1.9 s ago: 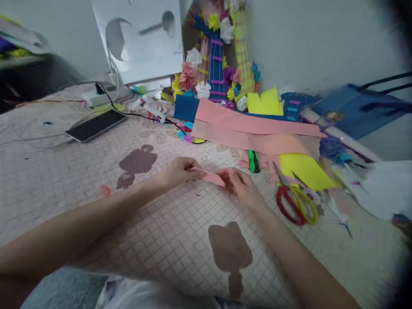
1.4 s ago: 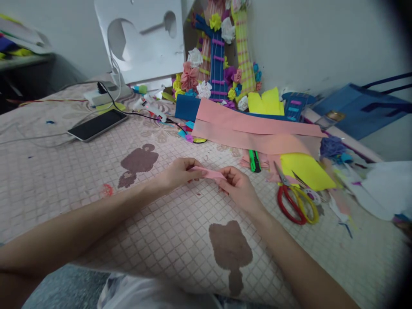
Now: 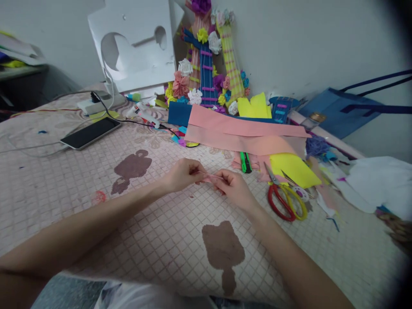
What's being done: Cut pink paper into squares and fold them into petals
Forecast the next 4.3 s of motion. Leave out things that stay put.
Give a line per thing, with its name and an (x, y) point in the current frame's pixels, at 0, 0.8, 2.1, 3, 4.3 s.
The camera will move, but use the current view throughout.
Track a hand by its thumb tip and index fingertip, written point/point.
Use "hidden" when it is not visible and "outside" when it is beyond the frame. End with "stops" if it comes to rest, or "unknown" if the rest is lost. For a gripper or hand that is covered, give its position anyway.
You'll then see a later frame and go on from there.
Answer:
small folded pink paper strip: (211, 177) (211, 176) (252, 167) hidden (265, 178)
left hand: (208, 177)/(205, 179) (202, 173)/(200, 176) (244, 166)/(241, 169) unknown
right hand: (212, 178)/(215, 184) (219, 175)/(220, 181) (276, 185)/(281, 186) (288, 197)/(298, 188) (268, 146)/(263, 138)

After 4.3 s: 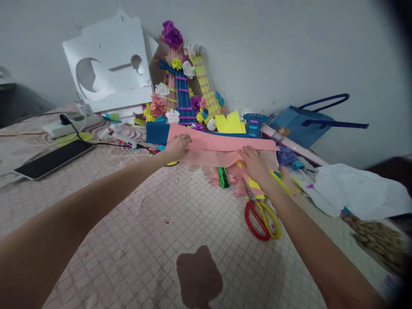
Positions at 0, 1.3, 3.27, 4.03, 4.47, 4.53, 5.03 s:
large pink paper sheet: (220, 149) (220, 148) (135, 241) (129, 230) (130, 230) (130, 229) (125, 236)
left hand: (188, 149)/(192, 143) (196, 136)/(198, 134) (64, 208)/(74, 206) (44, 289)/(79, 264) outside/(23, 270) outside/(24, 266) outside/(2, 271)
right hand: (243, 161)/(238, 153) (243, 161)/(239, 159) (219, 200)/(215, 200) (228, 242)/(216, 226) (243, 262)/(225, 249) (244, 259)/(226, 246) (242, 256)/(227, 250)

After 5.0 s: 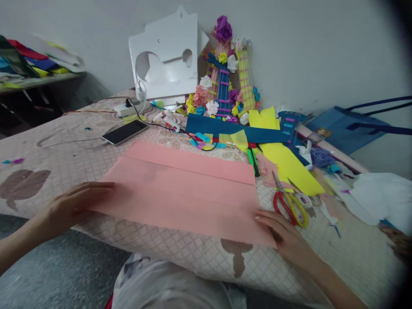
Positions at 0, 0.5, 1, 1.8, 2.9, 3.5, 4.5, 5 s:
large pink paper sheet: (183, 191) (185, 179) (188, 175) (190, 170) stops
left hand: (95, 204)/(111, 194) (105, 177)/(109, 173) (116, 169)/(114, 158) (158, 207)/(172, 189) (154, 186)/(160, 165) (272, 198)/(277, 189) stops
right hand: (270, 230)/(257, 222) (260, 210)/(258, 204) (255, 197)/(258, 189) (228, 221)/(221, 201) (287, 205)/(293, 204) (284, 204)/(290, 202) (299, 203)/(301, 202) (305, 203)/(305, 204)

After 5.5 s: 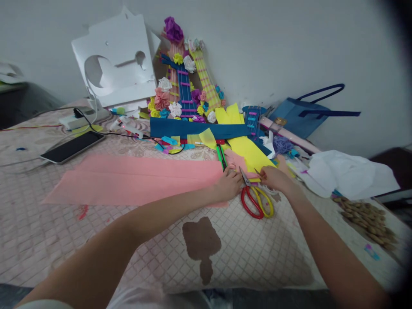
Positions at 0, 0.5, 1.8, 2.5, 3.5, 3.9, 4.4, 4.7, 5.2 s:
red and yellow scissors: (254, 196) (254, 196) (254, 196) (252, 196) (264, 204) (262, 212) (262, 208) (263, 212) (254, 212)
thin wooden sticks: (261, 175) (264, 175) (267, 176) (270, 179) stops
left hand: (243, 190)/(242, 181) (243, 190)/(242, 182) (242, 190)/(243, 181) (242, 189)/(242, 181) (212, 190)/(219, 181) (183, 186)/(188, 180) (193, 182)/(189, 181) (193, 181)/(188, 180) (192, 178)/(194, 174)
right hand: (262, 179)/(261, 178) (272, 181)/(271, 181) (273, 190)/(278, 192) (253, 195)/(257, 191) (258, 215)/(262, 206) (257, 217)/(259, 205) (262, 216)/(262, 201) (262, 219)/(260, 205) (256, 218)/(252, 204)

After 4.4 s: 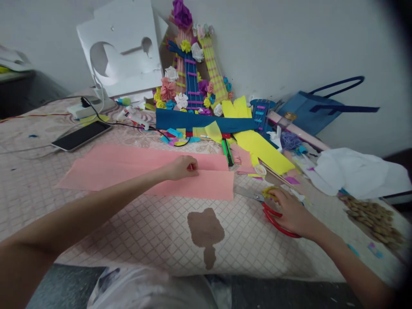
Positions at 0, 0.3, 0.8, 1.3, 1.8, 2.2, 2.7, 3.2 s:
red and yellow scissors: (265, 203) (266, 206) (257, 206) stops
left hand: (198, 174)/(194, 173) (198, 173)/(193, 172) (198, 170)/(199, 167) (220, 199)/(236, 195) (217, 200)/(234, 193) stops
right hand: (265, 210)/(265, 196) (265, 213)/(263, 199) (259, 211)/(256, 198) (261, 211)/(257, 198) (262, 211)/(260, 202) (263, 211)/(264, 204) (259, 210)/(258, 201) (262, 210)/(262, 202)

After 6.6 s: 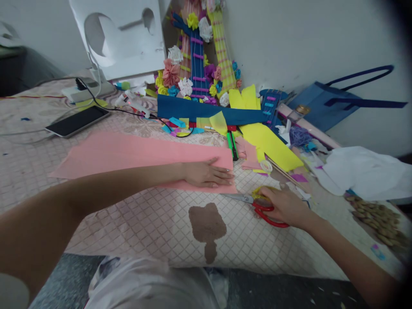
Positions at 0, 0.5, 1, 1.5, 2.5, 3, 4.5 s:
red and yellow scissors: (255, 203) (252, 201) (251, 201) (245, 201) (241, 199) (243, 200) (234, 200)
left hand: (217, 188)/(235, 186) (217, 186)/(232, 183) (216, 186)/(232, 184) (215, 185)/(232, 183) (211, 185)/(227, 183) (211, 185)/(228, 182) (202, 184)/(216, 183)
right hand: (259, 206)/(259, 199) (256, 205)/(254, 195) (255, 206)/(255, 199) (250, 204)/(248, 196) (247, 204)/(243, 194) (249, 204)/(244, 194) (238, 203)/(233, 194)

